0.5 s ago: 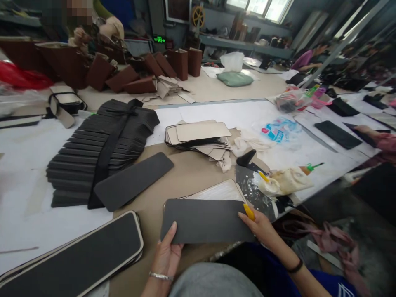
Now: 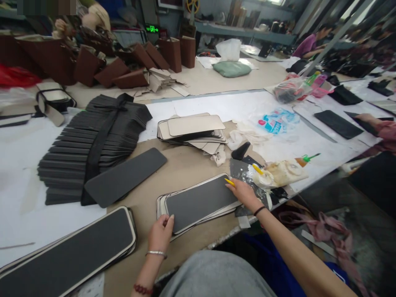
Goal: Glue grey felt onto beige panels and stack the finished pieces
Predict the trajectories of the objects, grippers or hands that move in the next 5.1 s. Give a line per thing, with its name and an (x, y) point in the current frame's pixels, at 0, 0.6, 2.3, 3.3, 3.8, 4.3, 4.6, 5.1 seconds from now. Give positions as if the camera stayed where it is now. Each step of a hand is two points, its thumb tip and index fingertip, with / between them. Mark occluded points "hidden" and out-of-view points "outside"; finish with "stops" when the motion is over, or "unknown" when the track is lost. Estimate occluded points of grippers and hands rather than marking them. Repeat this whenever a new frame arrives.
yellow-handled glue brush: (230, 182) (230, 181) (230, 183) (181, 196) (144, 208) (130, 220) (166, 206) (185, 197)
grey felt piece: (200, 203) (202, 201) (194, 205) (123, 232) (71, 263) (40, 278) (58, 267) (58, 267)
beige panel: (200, 204) (200, 204) (194, 206) (125, 232) (72, 264) (41, 279) (58, 267) (58, 267)
left hand: (174, 216)/(170, 228) (174, 217)/(172, 226) (162, 215)/(156, 223) (59, 261)/(58, 276) outside outside outside (180, 232)/(183, 226)
right hand: (228, 185)/(230, 185) (227, 184)/(230, 184) (223, 188)/(229, 194) (175, 201)/(186, 203) (129, 220)/(144, 219) (117, 228)/(128, 231) (153, 204)/(159, 212) (180, 194)/(183, 197)

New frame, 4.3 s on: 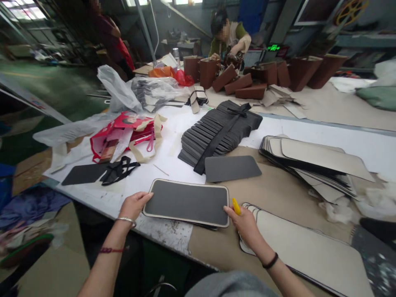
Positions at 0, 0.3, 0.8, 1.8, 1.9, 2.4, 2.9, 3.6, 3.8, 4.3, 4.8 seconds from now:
yellow-handled glue brush: (236, 208) (281, 225) (299, 230) (365, 285) (389, 294) outside outside (336, 259) outside outside (339, 258)
left hand: (153, 194)/(150, 199) (175, 202)/(171, 199) (266, 256)/(273, 254) (266, 252)/(275, 254) (266, 252)/(275, 254) (269, 253)/(277, 253) (268, 251)/(271, 252) (262, 250)/(270, 252) (263, 251)/(270, 252) stops
right hand: (227, 207)/(230, 215) (271, 213)/(264, 222) (298, 224)/(291, 226) (360, 276)/(351, 275) (379, 283)/(369, 281) outside outside (330, 251)/(326, 253) outside outside (331, 250)/(327, 250)

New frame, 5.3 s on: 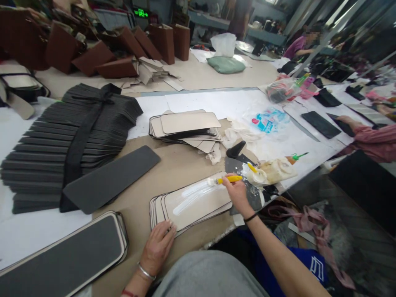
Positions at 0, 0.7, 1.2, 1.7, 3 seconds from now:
yellow-handled glue brush: (228, 179) (211, 218) (215, 218) (206, 216) (221, 215)
right hand: (222, 177)/(222, 179) (208, 217)/(206, 215) (207, 218)/(208, 218) (198, 215)/(200, 215) (218, 212)/(217, 212)

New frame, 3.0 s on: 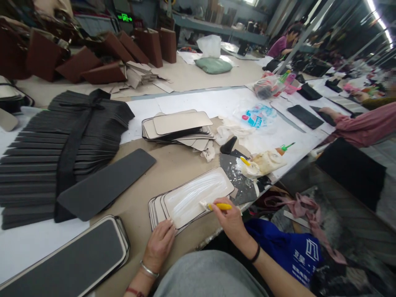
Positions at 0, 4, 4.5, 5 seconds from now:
yellow-handled glue brush: (218, 206) hidden (174, 155) (246, 202)
grey felt piece: (108, 183) hidden (149, 176) (198, 236)

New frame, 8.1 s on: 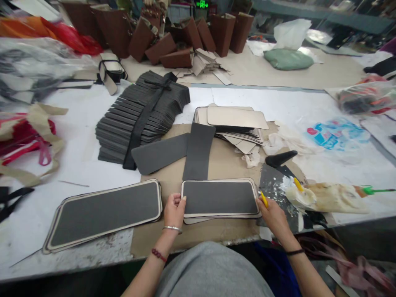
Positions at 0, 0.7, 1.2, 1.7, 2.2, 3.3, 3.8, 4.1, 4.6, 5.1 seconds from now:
yellow-handled glue brush: (264, 199) (259, 198) (257, 197) (258, 198) (258, 195) (210, 189) (154, 193) (177, 185) (233, 195) (303, 195)
grey felt piece: (220, 198) (216, 199) (213, 201) (213, 201) (213, 202) (160, 202) (132, 196) (142, 191) stops
beige panel: (220, 199) (216, 200) (214, 201) (215, 201) (214, 202) (159, 204) (132, 197) (143, 192) stops
grey felt piece: (199, 152) (199, 152) (199, 152) (199, 152) (199, 152) (199, 152) (199, 152) (199, 152) (199, 155) (202, 138)
left hand: (185, 197)/(181, 197) (183, 196)/(183, 199) (185, 196)/(183, 197) (184, 197)/(183, 197) (185, 197)/(183, 197) (102, 209)/(109, 208) unknown
right hand: (258, 200)/(257, 203) (248, 199)/(253, 207) (249, 199)/(255, 207) (249, 200)/(256, 207) (251, 194)/(252, 204) (200, 192)/(208, 199) (147, 201)/(157, 200) (173, 188)/(179, 189) (228, 190)/(226, 200) (294, 188)/(280, 195)

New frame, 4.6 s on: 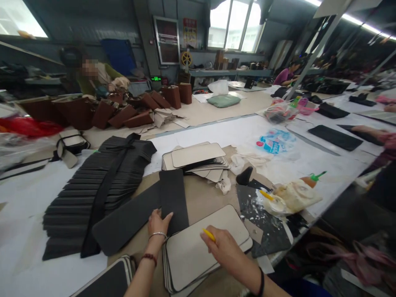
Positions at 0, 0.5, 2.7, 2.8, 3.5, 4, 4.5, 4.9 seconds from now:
yellow-handled glue brush: (210, 236) (263, 209) (303, 208) (301, 206) (291, 210) (308, 208) (218, 235) (219, 222)
grey felt piece: (174, 200) (169, 184) (148, 214) stops
left hand: (170, 212)/(162, 210) (162, 212)/(162, 209) unknown
right hand: (203, 233)/(206, 245) (253, 205)/(250, 216) (291, 204)/(292, 206) (291, 202)/(291, 205) (285, 209)/(281, 210) (303, 206)/(302, 209) (212, 232)/(214, 232) (213, 220)/(216, 221)

